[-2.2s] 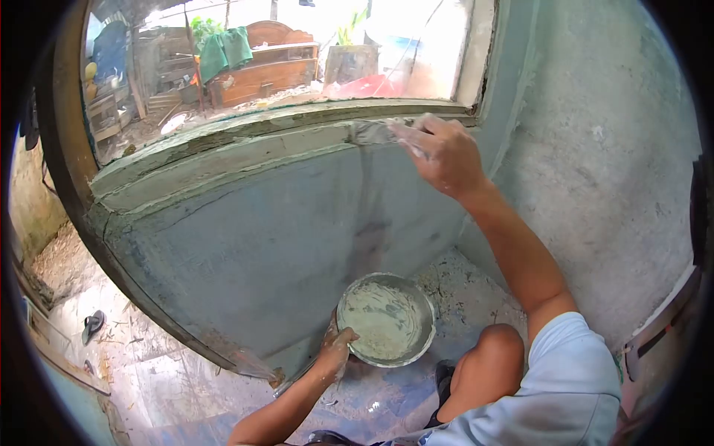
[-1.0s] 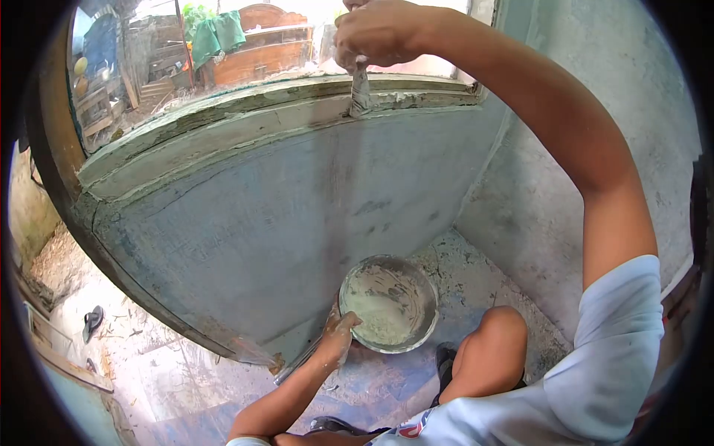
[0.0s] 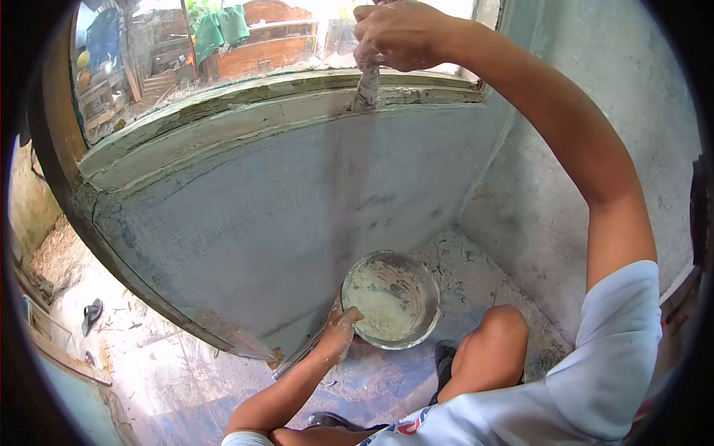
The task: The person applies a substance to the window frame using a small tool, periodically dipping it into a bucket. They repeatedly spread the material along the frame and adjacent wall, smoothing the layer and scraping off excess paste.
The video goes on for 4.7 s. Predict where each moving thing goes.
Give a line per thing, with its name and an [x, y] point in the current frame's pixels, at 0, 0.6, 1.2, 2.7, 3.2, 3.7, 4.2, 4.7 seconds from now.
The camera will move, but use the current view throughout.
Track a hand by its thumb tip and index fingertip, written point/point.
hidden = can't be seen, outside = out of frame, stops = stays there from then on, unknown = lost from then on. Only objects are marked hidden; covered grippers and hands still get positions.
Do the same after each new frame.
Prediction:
small putty knife: [369, 70] [362, 68] [355, 70] [398, 99] [329, 110] [319, 110] [364, 100] [337, 107]
right hand: [388, 53]/[384, 65] [387, 52]/[390, 63] [372, 53]/[375, 67] [406, 98]/[413, 94] [339, 110]/[351, 104] [333, 108]/[345, 100] [378, 103]/[393, 98] [352, 104]/[366, 96]

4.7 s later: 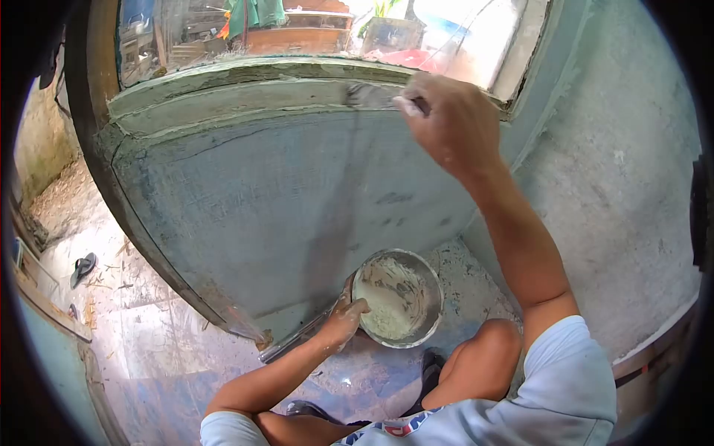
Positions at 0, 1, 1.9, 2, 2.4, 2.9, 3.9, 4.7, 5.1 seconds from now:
small putty knife: [388, 99] [435, 101] [388, 95] [407, 98] [381, 99] [400, 96] [461, 107] [496, 110] [431, 90]
left hand: [367, 308]/[363, 275] [366, 307]/[360, 272] [367, 309]/[362, 272] [366, 309]/[359, 275] [368, 309]/[362, 276] [365, 309]/[360, 277] [356, 311]/[349, 284] [368, 321]/[361, 304] [347, 324]/[348, 315]
right hand: [403, 100]/[418, 95] [443, 107]/[450, 100] [398, 95]/[404, 86] [416, 98]/[421, 89] [390, 100]/[402, 90] [410, 99]/[419, 91] [465, 108]/[472, 104] [509, 120]/[503, 109] [462, 96]/[438, 86]

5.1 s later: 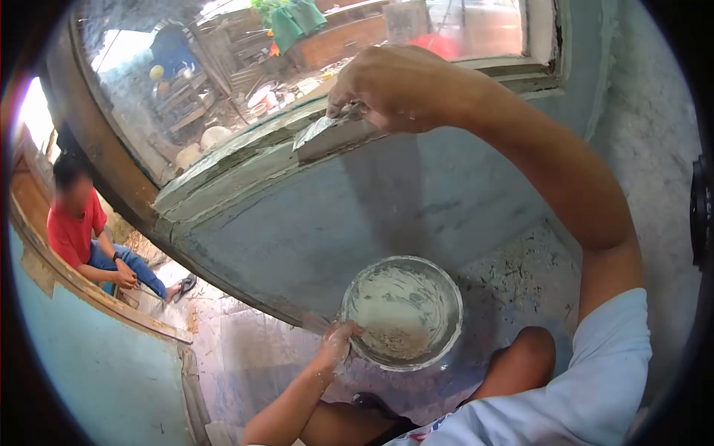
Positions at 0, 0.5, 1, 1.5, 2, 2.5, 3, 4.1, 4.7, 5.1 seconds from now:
small putty knife: [331, 123] [448, 99] [475, 78] [323, 126] [391, 98] [371, 116] [331, 125] [383, 121] [454, 105] [326, 140]
left hand: [354, 329]/[363, 320] [361, 324]/[368, 309] [370, 317]/[375, 306] [366, 322]/[367, 297] [362, 322]/[366, 292] [362, 324]/[366, 291] [360, 325]/[367, 297] [359, 324]/[369, 294] [361, 320]/[373, 301] [359, 322]/[373, 303]
right hand: [373, 107]/[344, 110] [474, 98]/[454, 90] [498, 83]/[486, 72] [358, 115]/[339, 114] [427, 100]/[398, 96] [402, 113]/[376, 111] [359, 118]/[335, 118] [411, 125]/[386, 116] [476, 113]/[459, 99] [357, 133]/[331, 131]

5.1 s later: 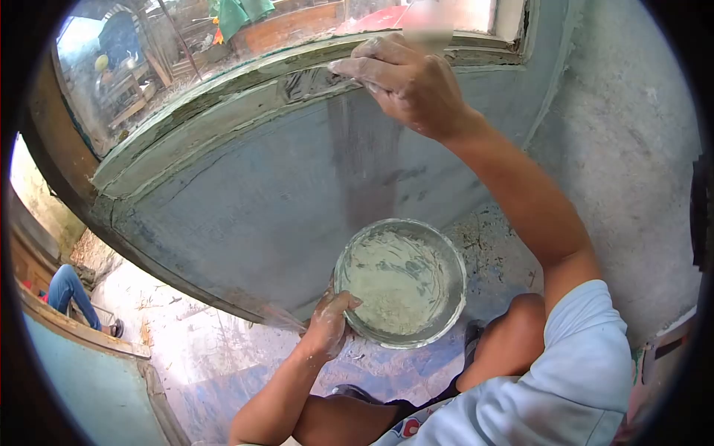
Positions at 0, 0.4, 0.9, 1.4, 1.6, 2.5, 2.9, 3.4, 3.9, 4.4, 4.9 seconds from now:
small putty knife: [328, 80] [423, 63] [420, 47] [462, 96] [471, 88] [447, 85] [481, 66] [473, 64] [487, 66] [424, 47] [416, 66]
right hand: [363, 77]/[339, 69] [443, 69]/[431, 53] [432, 63]/[423, 46] [474, 102]/[460, 90] [477, 104]/[472, 85] [449, 108]/[449, 85] [477, 81]/[479, 65] [490, 76]/[483, 60] [507, 77]/[494, 62] [503, 66]/[484, 60] [491, 96]/[474, 87]

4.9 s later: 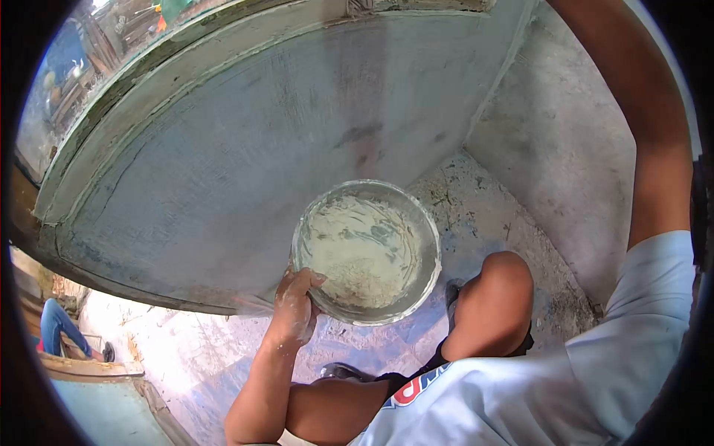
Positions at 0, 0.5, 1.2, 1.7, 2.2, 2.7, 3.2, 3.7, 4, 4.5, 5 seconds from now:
round metal bowl of paste: [366, 252] [367, 253] [360, 254] [352, 254] [352, 250] [360, 252] [367, 253] [358, 248] [365, 231] [370, 231] [368, 239]
small putty knife: [359, 6] [376, 3] [399, 0] [438, 1] outside outside outside [509, 32] [433, 196] [394, 187] [376, 212]
left hand: [317, 278]/[323, 256] [313, 278]/[321, 259] [317, 275]/[322, 256] [312, 277]/[316, 263] [314, 280]/[318, 264] [316, 272]/[325, 264] [322, 276]/[321, 246] [312, 274]/[323, 263] [353, 264]/[327, 242] [374, 264]/[332, 249] [375, 276]/[332, 264]
right hand: [451, 32]/[430, 22] [457, 19]/[442, 1] [415, 5]/outside [453, 7]/outside [509, 12]/outside [479, 8]/[463, 1] outside [518, 48]/[507, 31] [452, 201]/[435, 189] [415, 196]/[409, 193] [403, 229]/[377, 215]

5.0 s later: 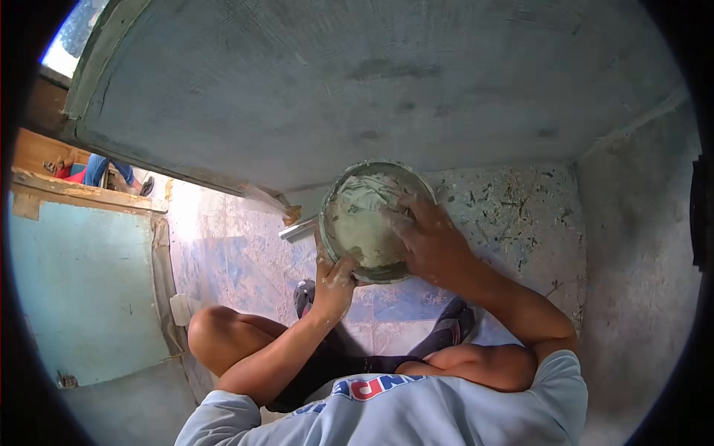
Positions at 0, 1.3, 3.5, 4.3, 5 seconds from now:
round metal bowl of paste: [377, 222] [362, 233] [356, 254] [368, 250] [371, 248]
small putty knife: [393, 206] [487, 160] hidden hidden hidden
left hand: [354, 262]/[332, 223] [325, 274]/[319, 230] [312, 288]/[313, 235] [327, 283]/[329, 238] [328, 287]/[333, 245]
right hand: [408, 240]/[390, 211] [513, 205]/[503, 160] unknown

